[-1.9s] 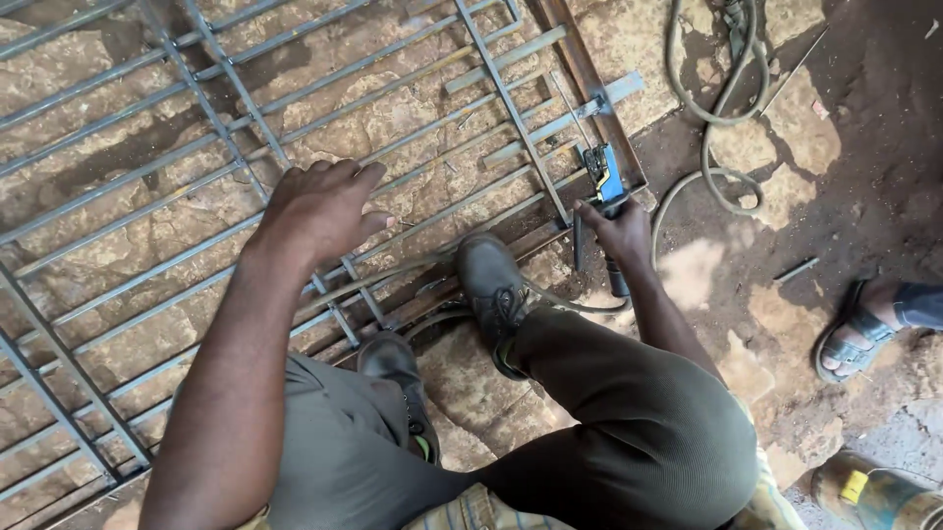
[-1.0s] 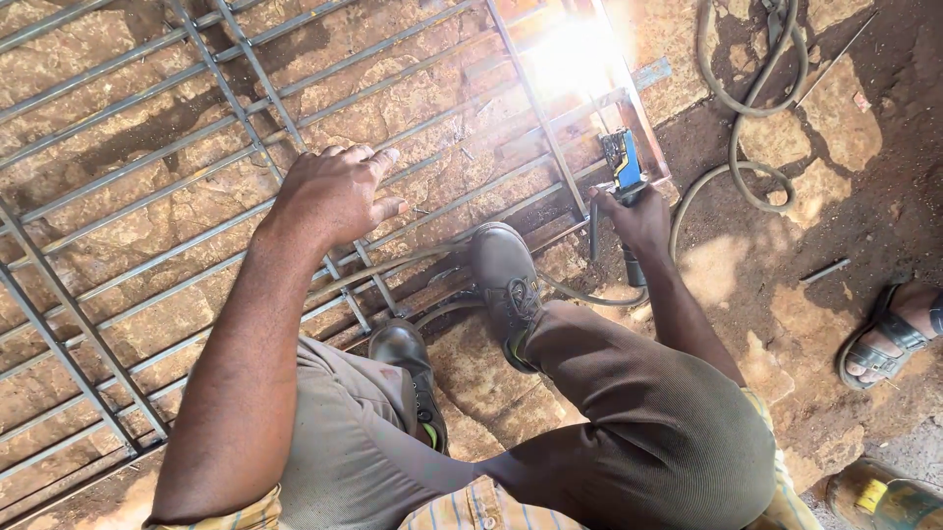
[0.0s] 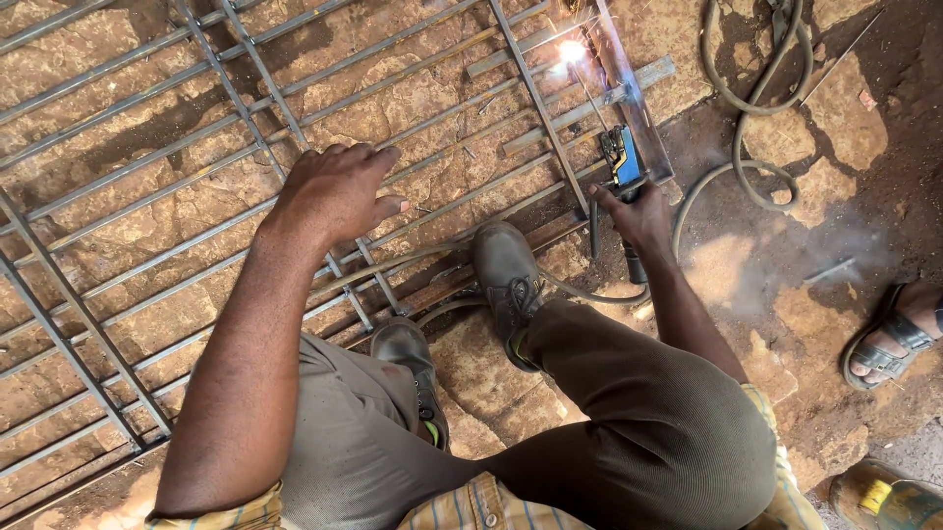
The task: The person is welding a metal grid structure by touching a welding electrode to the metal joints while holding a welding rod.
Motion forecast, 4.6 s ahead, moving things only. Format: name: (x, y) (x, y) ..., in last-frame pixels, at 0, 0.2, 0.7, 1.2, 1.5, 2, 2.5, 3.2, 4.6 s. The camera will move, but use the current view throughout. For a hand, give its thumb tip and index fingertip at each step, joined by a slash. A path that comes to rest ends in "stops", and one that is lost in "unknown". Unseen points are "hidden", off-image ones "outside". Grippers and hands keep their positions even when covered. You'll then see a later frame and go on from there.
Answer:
blue and black welding electrode holder with rod: (626, 175) (627, 175) (628, 177) (640, 201) (640, 202) (639, 201) (640, 201) (640, 201) (633, 128)
left hand: (404, 210)/(389, 156) (404, 210)/(389, 153) (405, 208)/(394, 157) (407, 210)/(396, 149) (407, 210)/(395, 152) (407, 209)/(394, 151) (409, 210)/(395, 152) (407, 209)/(394, 153) (432, 168)/(409, 65)
right hand: (592, 190)/(619, 195) (593, 190)/(622, 194) (597, 193)/(616, 198) (611, 213)/(627, 225) (609, 215)/(627, 227) (608, 213)/(624, 226) (608, 213)/(624, 225) (611, 212)/(624, 230) (610, 154)/(651, 135)

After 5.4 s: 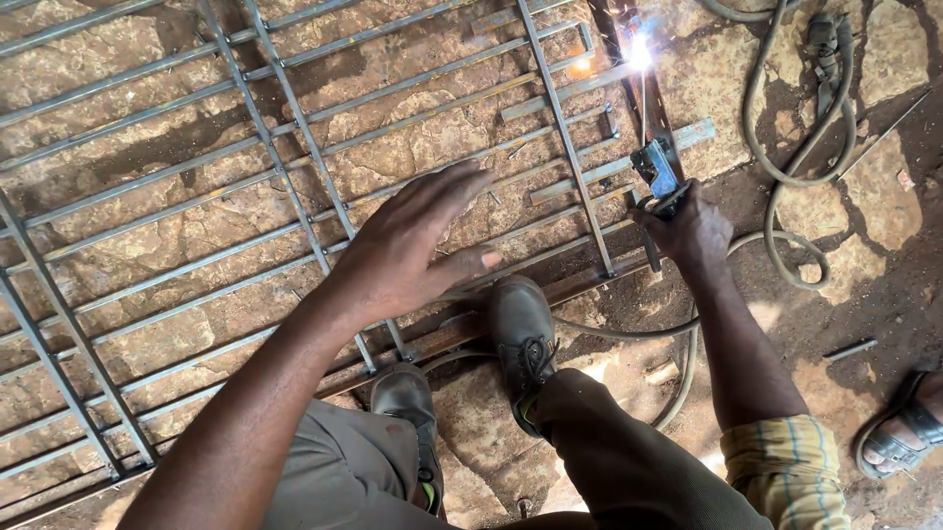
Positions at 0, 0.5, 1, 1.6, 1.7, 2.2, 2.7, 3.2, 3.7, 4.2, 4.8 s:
blue and black welding electrode holder with rod: (663, 187) (668, 189) (678, 189) (683, 195) (686, 199) (643, 233) (632, 235) (630, 237) (627, 238) (627, 234) (625, 230)
left hand: (490, 261)/(483, 169) (442, 181)/(442, 139) (423, 168)/(432, 134) (409, 159)/(426, 135) (405, 156)/(422, 134) (371, 140)/(401, 128) (359, 135)/(397, 126) (376, 142)/(411, 134) (391, 152)/(419, 142) (465, 253)/(454, 189) (458, 274)/(454, 205)
right hand: (629, 216)/(690, 198) (634, 213)/(684, 205) (643, 211)/(687, 208) (648, 207)/(671, 212) (652, 205)/(671, 210) (673, 201)/(646, 205) (676, 208)/(633, 206) (675, 211)/(629, 210) (671, 210)/(622, 210) (669, 207)/(605, 207) (665, 202)/(611, 203)

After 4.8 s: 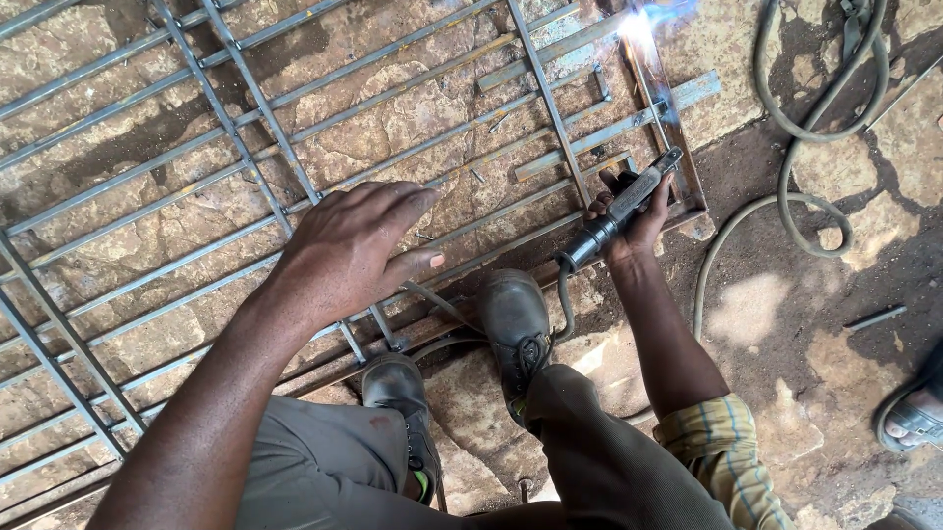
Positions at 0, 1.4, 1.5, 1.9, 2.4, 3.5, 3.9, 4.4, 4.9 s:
blue and black welding electrode holder with rod: (626, 205) (669, 15) (639, 42) (660, 41) (634, 40) (631, 41) (629, 39) (653, 35) (641, 44)
left hand: (430, 267)/(425, 194) (349, 165)/(374, 88) (354, 172)/(367, 89) (364, 185)/(327, 77) (425, 180)/(419, 94) (424, 130)/(429, 89) (428, 134)/(430, 82) (432, 134)/(428, 76) (437, 135)/(427, 78)
right hand: (670, 173)/(612, 176) (625, 48)/(659, 34) (601, 74)/(651, 52) (612, 76)/(690, 41) (592, 78)/(671, 32) (592, 79)/(676, 39) (586, 79)/(667, 39) (609, 35)/(653, 37) (599, 48)/(649, 52)

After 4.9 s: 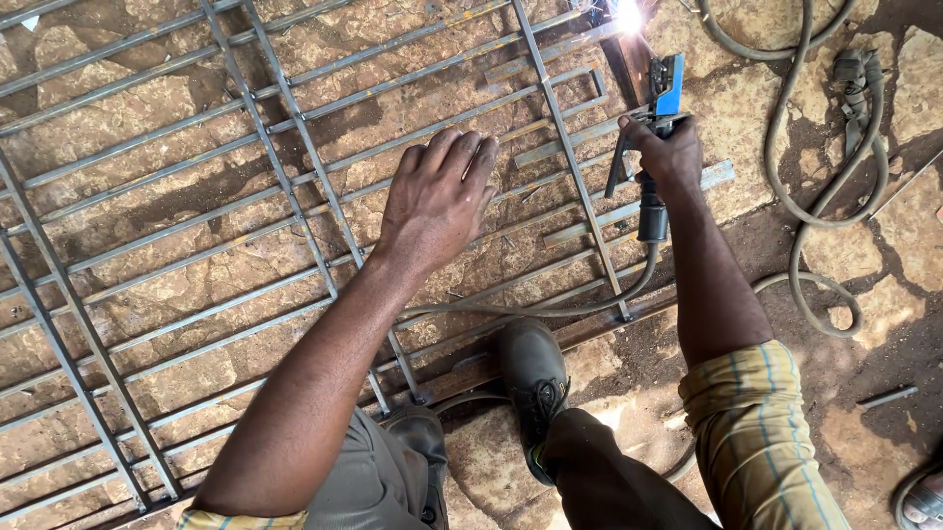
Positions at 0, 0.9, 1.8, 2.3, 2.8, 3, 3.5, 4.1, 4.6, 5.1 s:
blue and black welding electrode holder with rod: (662, 121) (616, 170) (604, 169) (603, 168) (602, 167) (603, 168) (738, 158) (892, 311) (795, 338) (626, 380)
left hand: (489, 190)/(485, 143) (490, 191)/(479, 143) (488, 191)/(478, 140) (489, 194)/(480, 142) (488, 195)/(478, 143) (487, 197)/(478, 146) (491, 200)/(487, 149) (547, 180)/(545, 129) (554, 186)/(560, 129) (492, 204)/(502, 182)
right hand: (625, 123)/(668, 128) (666, 135)/(626, 141) (650, 134)/(611, 143) (644, 134)/(611, 136) (634, 133)/(601, 140) (636, 130)/(602, 142) (825, 129)/(755, 122) outside/(910, 274) (756, 350)/(784, 339) (618, 404)/(651, 359)

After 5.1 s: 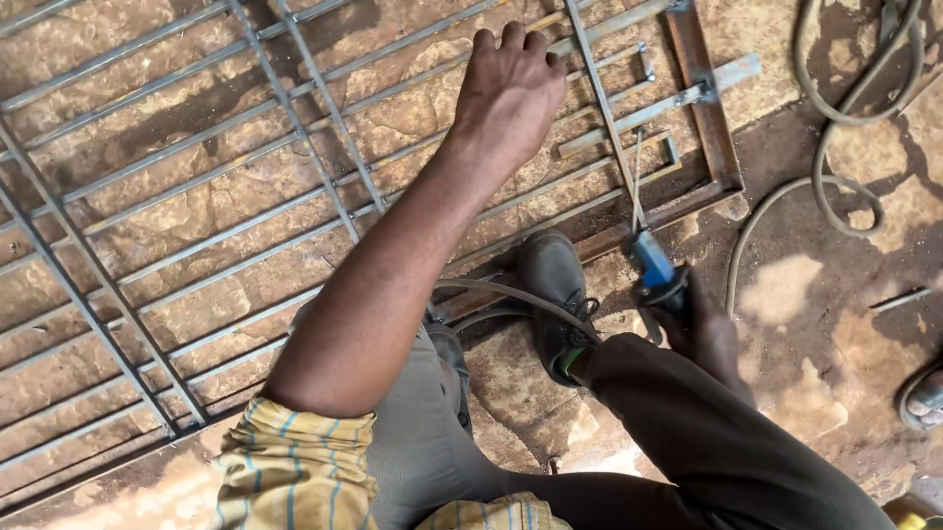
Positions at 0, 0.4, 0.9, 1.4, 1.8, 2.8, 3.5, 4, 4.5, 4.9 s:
blue and black welding electrode holder with rod: (663, 287) (756, 250) (789, 258) (738, 240) (740, 226) (740, 219) (740, 208) (740, 201) (748, 189) (751, 180)
left hand: (524, 100)/(534, 74) (503, 109)/(509, 82) (488, 115)/(501, 92) (509, 153)/(509, 95) (513, 155)/(514, 94) (515, 157)/(534, 88) (510, 167)/(533, 96) (516, 166)/(540, 95) (526, 157)/(556, 80) (551, 137)/(584, 38)
right hand: (654, 311)/(689, 264) (743, 272)/(780, 250) (839, 249)/(783, 233) (749, 228)/(734, 216) (733, 233)/(736, 208) (737, 216)/(741, 201) (730, 219)/(735, 189) (735, 195)/(732, 174) (738, 186)/(748, 159) (738, 194)/(739, 168)

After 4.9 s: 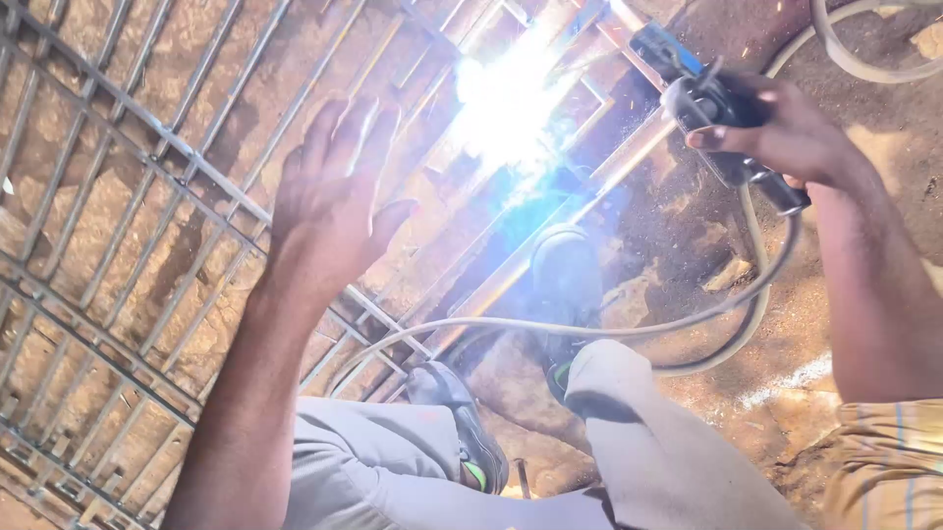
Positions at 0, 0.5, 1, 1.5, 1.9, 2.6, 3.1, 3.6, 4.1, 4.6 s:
blue and black welding electrode holder with rod: (718, 118) (658, 269) (598, 286) (598, 279) (598, 280) (601, 278) (601, 279) (616, 299) (620, 294) (623, 294)
left hand: (407, 211)/(381, 113) (402, 221)/(358, 122) (363, 187)/(369, 112) (363, 187)/(372, 110) (373, 185)/(375, 111) (378, 182)/(380, 109) (372, 181)/(376, 108) (375, 186)/(378, 106) (392, 181)/(375, 102) (393, 180)/(375, 106)
right hand: (699, 147)/(705, 102) (662, 291)/(674, 233) (618, 312)/(594, 263) (615, 302)/(591, 249) (614, 304)/(591, 248) (608, 300)/(598, 248) (610, 306)/(601, 256) (620, 323)/(622, 274) (620, 324)/(627, 267) (616, 325)/(629, 265)

